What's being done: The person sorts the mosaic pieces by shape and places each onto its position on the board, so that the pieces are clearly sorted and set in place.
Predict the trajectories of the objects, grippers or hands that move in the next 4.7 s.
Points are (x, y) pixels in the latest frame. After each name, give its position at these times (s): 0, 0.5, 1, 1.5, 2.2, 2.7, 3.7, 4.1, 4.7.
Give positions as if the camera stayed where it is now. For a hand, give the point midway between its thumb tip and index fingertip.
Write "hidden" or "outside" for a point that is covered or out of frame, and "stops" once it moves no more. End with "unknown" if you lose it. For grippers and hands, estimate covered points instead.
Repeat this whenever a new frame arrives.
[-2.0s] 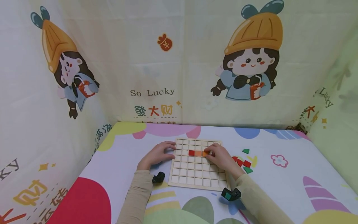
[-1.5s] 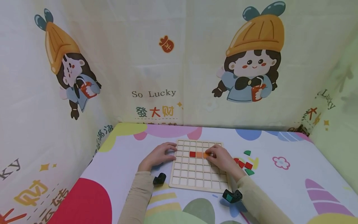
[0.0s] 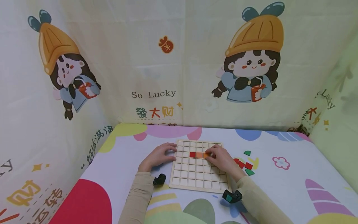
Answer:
right hand: (206, 157) (215, 156) (233, 157) (249, 164) (250, 167) stops

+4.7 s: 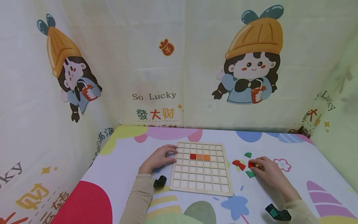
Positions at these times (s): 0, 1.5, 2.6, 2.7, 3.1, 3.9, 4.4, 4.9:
red square tile: (252, 164) (237, 154) (225, 153) (224, 153) (220, 155) (215, 157) stops
right hand: (252, 168) (237, 158) (225, 155) (224, 156) (220, 157) (215, 159) stops

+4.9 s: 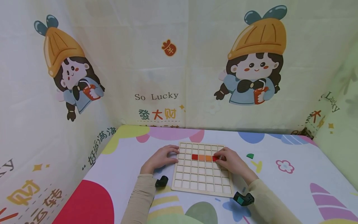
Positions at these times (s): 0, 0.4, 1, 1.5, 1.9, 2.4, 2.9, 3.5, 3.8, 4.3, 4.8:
right hand: (215, 160) (216, 160) (216, 160) (216, 160) (227, 160) (257, 168) (258, 175) (253, 178) (255, 175) (255, 178) (253, 178)

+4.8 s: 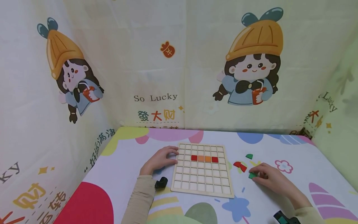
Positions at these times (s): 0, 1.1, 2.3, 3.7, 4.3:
green quarter-circle tile: (252, 175) (250, 171) (236, 162) (209, 158) (202, 159)
right hand: (252, 178) (251, 174) (237, 164) (210, 159) (202, 161)

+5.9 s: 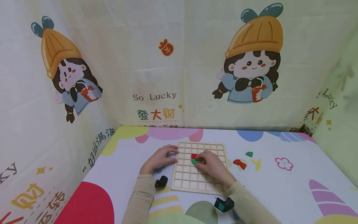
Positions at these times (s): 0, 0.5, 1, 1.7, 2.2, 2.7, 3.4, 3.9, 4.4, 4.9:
right hand: (195, 165) (195, 165) (195, 165) (197, 163) (212, 159) (242, 153) (253, 157) (251, 158) (250, 159) (248, 162)

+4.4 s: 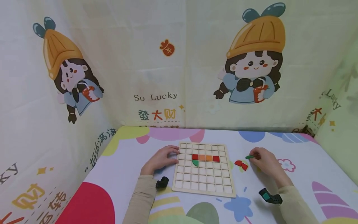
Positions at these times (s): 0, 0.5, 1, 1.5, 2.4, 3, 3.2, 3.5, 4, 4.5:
green quarter-circle tile: (249, 157) (248, 160) (248, 159) (248, 158) (246, 154) (237, 154) (235, 155) (228, 155) (219, 158) (213, 159)
right hand: (252, 160) (249, 163) (250, 162) (250, 162) (248, 158) (239, 156) (236, 157) (230, 157) (220, 160) (214, 161)

